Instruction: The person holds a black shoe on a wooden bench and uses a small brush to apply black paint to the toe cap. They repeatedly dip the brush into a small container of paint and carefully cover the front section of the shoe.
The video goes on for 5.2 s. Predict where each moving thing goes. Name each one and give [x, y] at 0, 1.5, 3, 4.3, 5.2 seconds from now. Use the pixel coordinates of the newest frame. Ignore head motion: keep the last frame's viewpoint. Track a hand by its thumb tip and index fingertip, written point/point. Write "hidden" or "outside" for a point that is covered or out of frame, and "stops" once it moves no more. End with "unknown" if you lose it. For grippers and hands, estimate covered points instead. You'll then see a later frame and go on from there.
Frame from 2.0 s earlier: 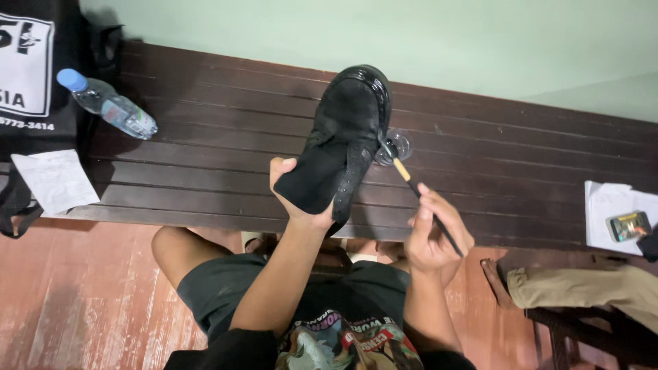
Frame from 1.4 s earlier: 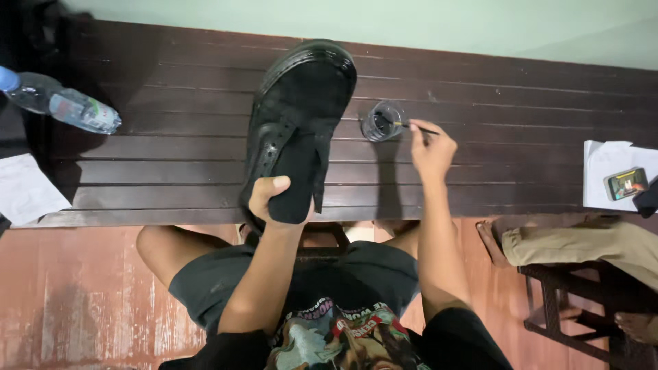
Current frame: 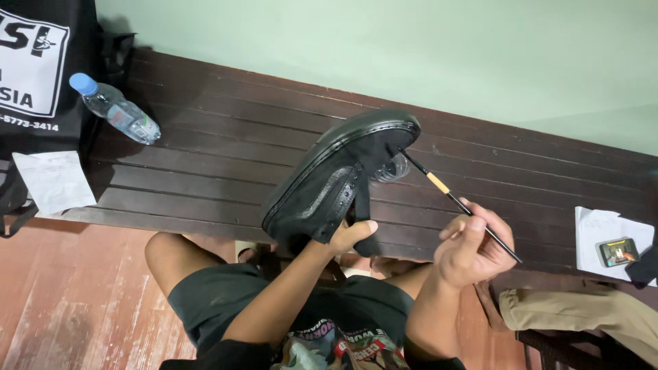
black sneaker: [331, 177] [336, 181] [339, 186] stops
thin black paintbrush with yellow band: [459, 203] [460, 212] [432, 222] [467, 228] [461, 219]
left hand: [376, 221]/[363, 183] [372, 226]/[365, 207] [384, 236]/[371, 214] [380, 236]/[372, 207] [353, 226]/[358, 208]
right hand: [479, 218]/[478, 211] [476, 227]/[478, 220] [432, 227]/[427, 233] [472, 231]/[467, 230] [466, 223]/[463, 224]

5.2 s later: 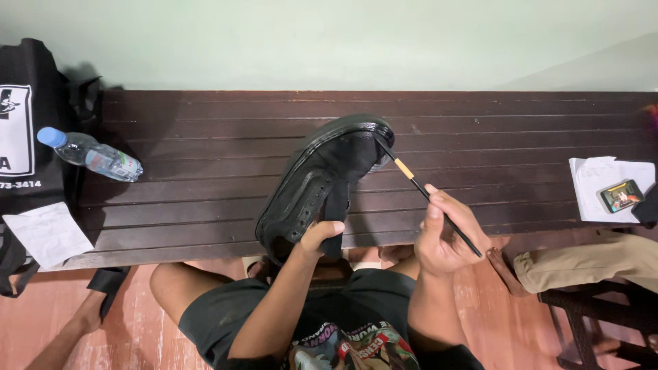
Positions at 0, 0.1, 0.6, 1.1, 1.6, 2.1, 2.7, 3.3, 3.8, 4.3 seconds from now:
black sneaker: [320, 183] [318, 182] [317, 176] [314, 175] [307, 171] [307, 170] [296, 167] [284, 170] [286, 173] [298, 176]
thin black paintbrush with yellow band: [428, 196] [427, 198] [416, 197] [402, 191] [392, 191] [384, 203] [378, 210] [391, 149] [385, 149] [447, 167]
left hand: [338, 222]/[340, 203] [334, 219]/[339, 201] [318, 216]/[326, 203] [311, 214]/[314, 184] [310, 208]/[316, 194] [302, 204]/[309, 179] [295, 201]/[298, 176] [310, 212]/[304, 192] [309, 212]/[305, 195] [318, 190]/[320, 188]
right hand: [432, 199]/[431, 201] [432, 201]/[430, 202] [424, 202]/[420, 202] [407, 199]/[403, 199] [396, 197]/[393, 198] [386, 207]/[382, 209] [384, 215]/[380, 218] [390, 149]/[388, 149] [385, 152]/[381, 150] [468, 173]/[468, 165]

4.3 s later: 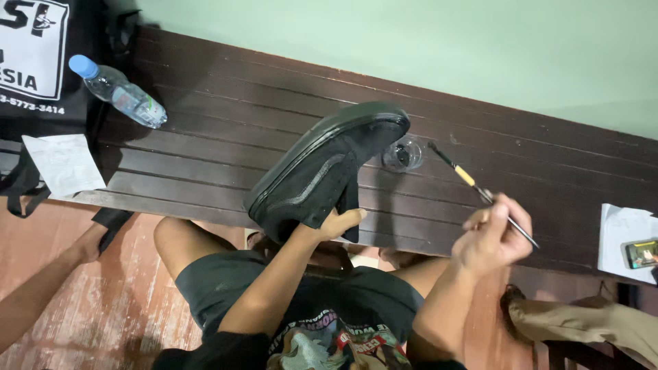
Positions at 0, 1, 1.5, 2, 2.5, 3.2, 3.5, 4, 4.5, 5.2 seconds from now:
black sneaker: [320, 166] [325, 178] [328, 181] [329, 183] [326, 179] [323, 182] [326, 183] [324, 184] [328, 186] [330, 188]
thin black paintbrush with yellow band: [482, 193] [437, 204] [441, 203] [438, 207] [438, 215] [412, 222] [451, 217] [441, 217] [460, 221] [451, 220]
left hand: [338, 187]/[339, 183] [369, 226]/[359, 190] [377, 234]/[365, 216] [375, 227]/[356, 231] [378, 229]/[364, 205] [382, 230]/[362, 228] [382, 235]/[365, 231] [383, 232]/[365, 227] [384, 230]/[367, 232] [382, 235]/[360, 241]
right hand: [505, 205]/[506, 197] [453, 213]/[452, 208] [458, 213]/[457, 207] [451, 213]/[451, 209] [447, 223]/[444, 221] [418, 226]/[414, 228] [457, 217]/[454, 213] [449, 220]/[444, 219] [470, 225]/[468, 218] [461, 222]/[458, 220]

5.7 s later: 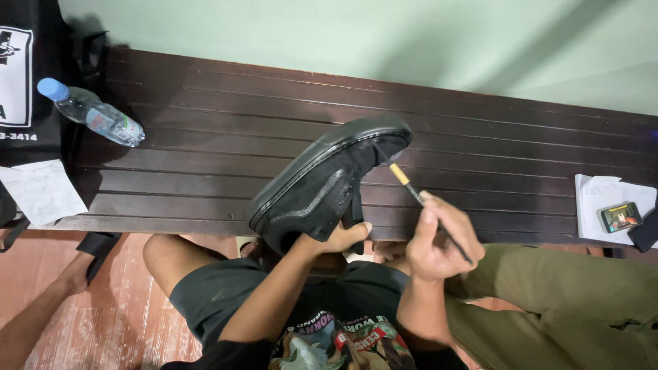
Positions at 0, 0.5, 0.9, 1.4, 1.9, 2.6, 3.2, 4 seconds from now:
black sneaker: [322, 180] [326, 172] [322, 171] [316, 165] [304, 159] [289, 161] [291, 161] [301, 172]
thin black paintbrush with yellow band: [424, 203] [424, 197] [435, 202] [436, 198] [452, 191] [399, 143] [397, 142] [409, 177]
left hand: [372, 220]/[358, 205] [353, 206]/[356, 189] [345, 200]/[348, 182] [320, 189]/[333, 185] [309, 184]/[323, 173] [289, 192]/[309, 170] [294, 195]/[306, 167] [345, 194]/[342, 157]
right hand: [427, 204]/[424, 205] [434, 200]/[428, 200] [446, 208]/[443, 207] [455, 211]/[453, 207] [468, 198]/[467, 194] [399, 144]/[398, 142] [397, 145]/[396, 143] [430, 186]/[430, 179]

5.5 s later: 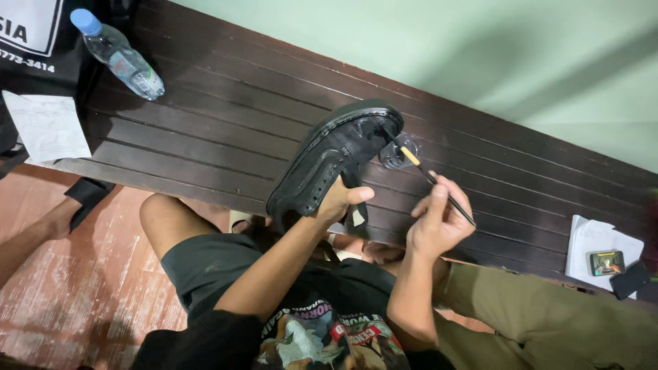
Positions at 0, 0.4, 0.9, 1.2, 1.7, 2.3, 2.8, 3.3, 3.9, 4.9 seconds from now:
thin black paintbrush with yellow band: [428, 176] [421, 179] [422, 183] [421, 184] [426, 192] [425, 187] [427, 192] [413, 193] [422, 194] [419, 197]
left hand: [386, 185]/[381, 166] [389, 189]/[384, 169] [387, 193]/[383, 169] [378, 193]/[377, 169] [375, 192]/[374, 163] [365, 183]/[367, 158] [357, 176]/[362, 153] [361, 179]/[366, 158] [362, 176]/[367, 155] [352, 172]/[359, 155]
right hand: [441, 185]/[442, 179] [430, 184]/[430, 180] [431, 189]/[429, 187] [431, 190]/[429, 189] [431, 195]/[430, 194] [432, 194]/[430, 192] [434, 197]/[432, 196] [418, 194]/[414, 196] [426, 196]/[422, 198] [422, 196]/[419, 199]

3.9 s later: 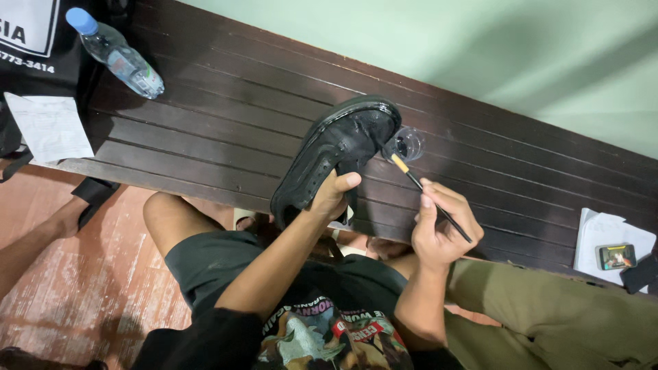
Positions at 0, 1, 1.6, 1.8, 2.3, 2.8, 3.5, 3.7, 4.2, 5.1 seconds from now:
thin black paintbrush with yellow band: [423, 189] [419, 192] [418, 186] [416, 188] [414, 183] [405, 186] [401, 188] [409, 186] [427, 189] [419, 191]
left hand: [362, 171]/[368, 148] [352, 167]/[359, 149] [347, 163]/[355, 148] [350, 165]/[358, 148] [362, 168]/[364, 150] [374, 181]/[370, 157] [387, 204]/[379, 165] [379, 201]/[368, 151] [371, 190]/[363, 159] [344, 168]/[357, 154]
right hand: [426, 191]/[423, 193] [422, 191]/[419, 194] [420, 190]/[417, 190] [420, 192]/[416, 192] [417, 190]/[412, 191] [408, 189]/[402, 191] [402, 192]/[397, 195] [414, 191]/[407, 193] [433, 194]/[430, 193] [421, 199]/[417, 198]

